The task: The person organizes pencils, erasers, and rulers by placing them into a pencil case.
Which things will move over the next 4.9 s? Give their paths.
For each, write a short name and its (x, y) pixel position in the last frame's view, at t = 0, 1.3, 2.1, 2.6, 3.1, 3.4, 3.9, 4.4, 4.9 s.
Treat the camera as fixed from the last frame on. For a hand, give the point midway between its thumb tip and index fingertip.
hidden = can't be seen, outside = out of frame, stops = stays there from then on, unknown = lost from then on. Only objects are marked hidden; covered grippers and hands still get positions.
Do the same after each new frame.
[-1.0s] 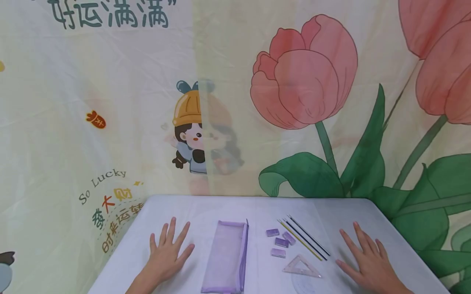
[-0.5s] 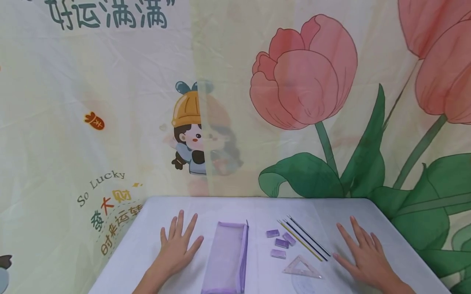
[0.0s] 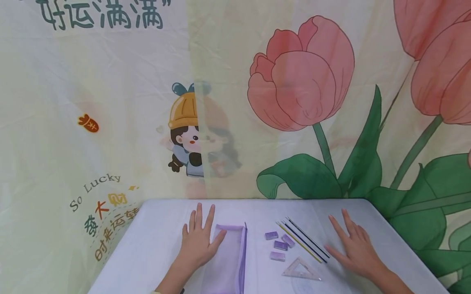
left hand: (217, 219) (248, 260) (237, 257) (235, 255) (233, 256) (230, 257) stops
right hand: (326, 233) (314, 234) (314, 244) (316, 247) (314, 247) (313, 246) (314, 244) (315, 243) (317, 234)

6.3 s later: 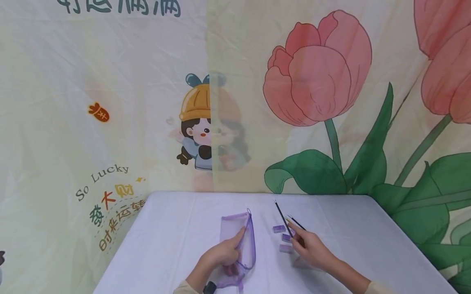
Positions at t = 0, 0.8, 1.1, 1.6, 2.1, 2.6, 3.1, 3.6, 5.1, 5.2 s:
black pencil: (287, 226) (274, 238) (270, 241) (263, 242) (261, 245) (255, 244) (250, 245) (247, 246) (235, 245) (235, 245)
right hand: (288, 234) (274, 245) (268, 246) (262, 248) (261, 249) (253, 248) (249, 248) (246, 251) (248, 255) (249, 254)

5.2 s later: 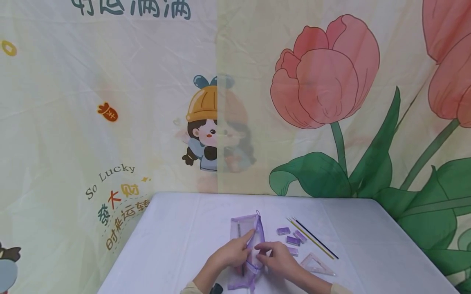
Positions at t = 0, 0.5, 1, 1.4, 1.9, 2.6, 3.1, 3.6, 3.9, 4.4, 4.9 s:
right hand: (254, 255) (256, 248) (261, 250) (267, 247) (279, 238) (296, 229) (306, 227) (315, 230) (317, 233) (318, 238) (320, 239)

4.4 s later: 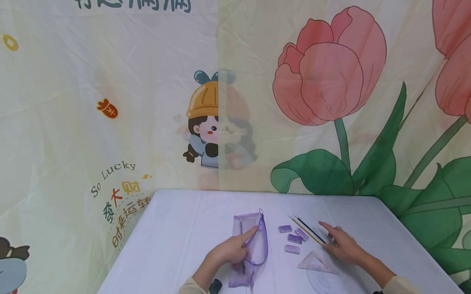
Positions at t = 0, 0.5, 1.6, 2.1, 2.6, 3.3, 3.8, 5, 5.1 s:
dark blue pencil: (316, 234) (316, 234) (318, 233) (322, 233) (324, 234) (324, 229) (320, 227) (296, 234) (294, 234)
right hand: (320, 236) (322, 236) (321, 241) (324, 240) (325, 238) (325, 232) (321, 230) (297, 234) (295, 234)

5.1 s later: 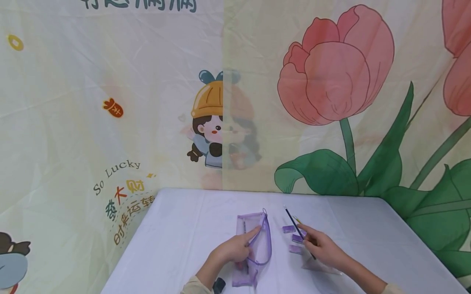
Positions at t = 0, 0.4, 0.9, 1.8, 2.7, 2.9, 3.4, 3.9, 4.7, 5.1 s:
dark blue pencil: (300, 234) (295, 237) (290, 243) (274, 246) (259, 241) (257, 242) (254, 245) (252, 246) (246, 247) (246, 247)
right hand: (299, 234) (294, 239) (287, 244) (272, 247) (258, 243) (256, 244) (253, 249) (252, 250) (255, 249) (258, 242)

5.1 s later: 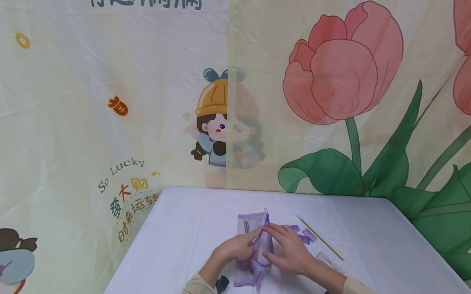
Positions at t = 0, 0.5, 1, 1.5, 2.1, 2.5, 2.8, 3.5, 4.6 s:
right hand: (262, 241) (268, 241) (281, 237) (292, 233) (306, 230) (316, 230) (320, 230) (323, 234) (322, 241)

